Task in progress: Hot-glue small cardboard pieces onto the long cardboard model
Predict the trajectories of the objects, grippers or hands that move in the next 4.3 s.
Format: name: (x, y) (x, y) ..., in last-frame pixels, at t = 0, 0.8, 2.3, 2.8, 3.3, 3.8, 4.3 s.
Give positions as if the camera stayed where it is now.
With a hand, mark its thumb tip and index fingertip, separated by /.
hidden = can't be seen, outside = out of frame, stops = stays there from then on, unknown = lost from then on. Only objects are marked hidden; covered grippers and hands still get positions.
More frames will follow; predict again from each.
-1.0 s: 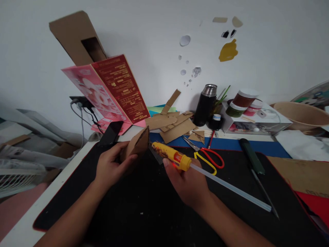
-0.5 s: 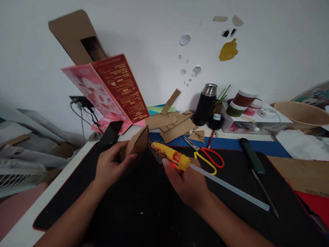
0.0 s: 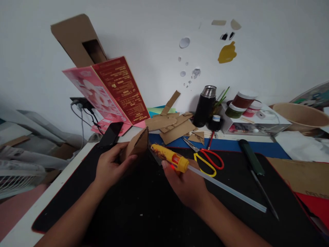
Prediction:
right hand: (164, 161)/(162, 169) (161, 164)/(157, 166) (165, 159)/(165, 174) (165, 158)/(163, 171) (166, 158)/(165, 174) (165, 158)/(164, 175) (164, 159)/(157, 163)

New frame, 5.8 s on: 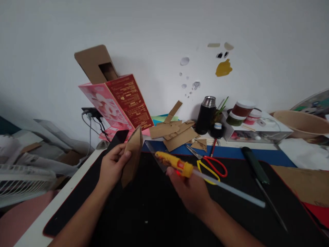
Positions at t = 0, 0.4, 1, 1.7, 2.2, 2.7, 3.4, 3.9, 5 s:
long cardboard model: (132, 156) (137, 158) (139, 158) (137, 159) (152, 160) (163, 159) (167, 162) (176, 167) (176, 165)
yellow hot glue gun: (175, 163) (176, 162) (177, 161) (191, 149) (185, 152) (185, 156) (184, 154) (192, 154) (194, 152)
metal ruler: (156, 157) (156, 157) (156, 157) (156, 157) (156, 157) (156, 157) (156, 157) (158, 159) (152, 151)
left hand: (134, 150)/(133, 146) (139, 152)/(139, 149) (141, 156)/(140, 150) (138, 152)/(139, 150) (145, 155)/(149, 157) (159, 170)/(158, 169) (170, 171)/(169, 175) (151, 147)/(156, 145) (144, 151)/(145, 151)

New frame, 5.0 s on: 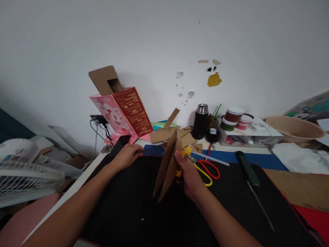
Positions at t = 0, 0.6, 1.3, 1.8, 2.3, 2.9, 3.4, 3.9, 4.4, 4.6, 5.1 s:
long cardboard model: (169, 165) (167, 167) (164, 168) (154, 161) (142, 167) (134, 162) (134, 161) (137, 158) (138, 158) (138, 158) (138, 163)
yellow hot glue gun: (185, 154) (181, 155) (179, 156) (178, 153) (173, 154) (172, 155) (170, 159) (171, 159) (170, 161) (170, 160) (173, 158)
metal ruler: (151, 154) (136, 167) (145, 159) stops
left hand: (143, 155)/(144, 154) (124, 177)/(126, 171) (152, 167)/(150, 155) (156, 161)/(159, 157) (141, 162)/(148, 157) (135, 161)/(141, 153) (136, 162)/(140, 156) (139, 164)/(138, 158) (141, 164)/(139, 156) (142, 164)/(141, 155) (131, 158)/(143, 155)
right hand: (174, 150)/(172, 157) (171, 151)/(170, 159) (167, 154)/(167, 159) (169, 152)/(167, 164) (167, 153)/(164, 163) (166, 156)/(162, 166) (163, 160)/(160, 172) (164, 161)/(160, 172) (162, 163)/(158, 174) (162, 162)/(160, 178) (166, 160)/(164, 168)

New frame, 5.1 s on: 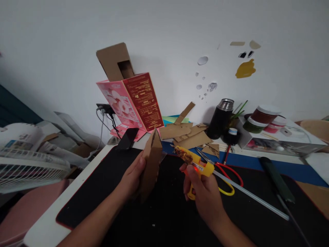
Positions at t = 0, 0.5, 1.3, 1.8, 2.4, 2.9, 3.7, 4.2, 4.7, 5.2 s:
long cardboard model: (151, 163) (149, 166) (168, 149) (169, 151) (169, 154) (168, 155) (169, 152) (158, 144) (148, 152) (152, 157)
left hand: (145, 157)/(155, 154) (146, 162)/(155, 156) (171, 153)/(170, 138) (172, 156)/(170, 138) (161, 142)/(164, 131) (155, 140)/(160, 133) (161, 147)/(159, 132) (160, 144)/(160, 135) (151, 145)/(154, 137) (155, 152)/(159, 141)
right hand: (188, 164)/(181, 171) (181, 164)/(177, 173) (187, 164)/(185, 160) (177, 170)/(181, 160) (175, 171)/(180, 156) (175, 173)/(180, 158) (176, 170)/(182, 158) (180, 167)/(180, 168) (186, 159)/(181, 167) (187, 159)/(182, 167)

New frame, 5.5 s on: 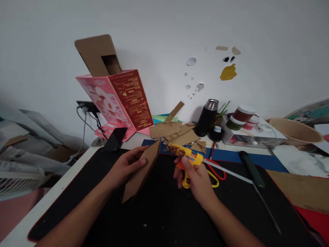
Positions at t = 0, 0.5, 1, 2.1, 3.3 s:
long cardboard model: (142, 171) (140, 167) (140, 166) (139, 166) (138, 156)
yellow hot glue gun: (187, 155) (182, 158) (180, 161) (178, 162) (177, 165)
left hand: (148, 159)/(152, 149) (146, 160)/(148, 147) (147, 160)/(144, 146) (144, 159)/(142, 147) (141, 158)/(136, 144)
right hand: (182, 155)/(175, 163) (177, 159)/(170, 170) (175, 161)/(170, 171) (172, 164)/(173, 185) (170, 166)/(172, 187)

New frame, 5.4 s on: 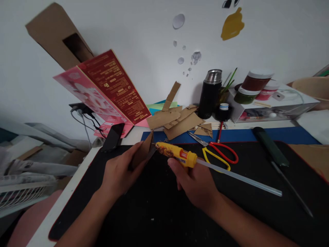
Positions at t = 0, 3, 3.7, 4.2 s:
right hand: (167, 157)/(166, 168) (168, 159)/(169, 175) (169, 159)/(169, 172) (168, 160)/(165, 166)

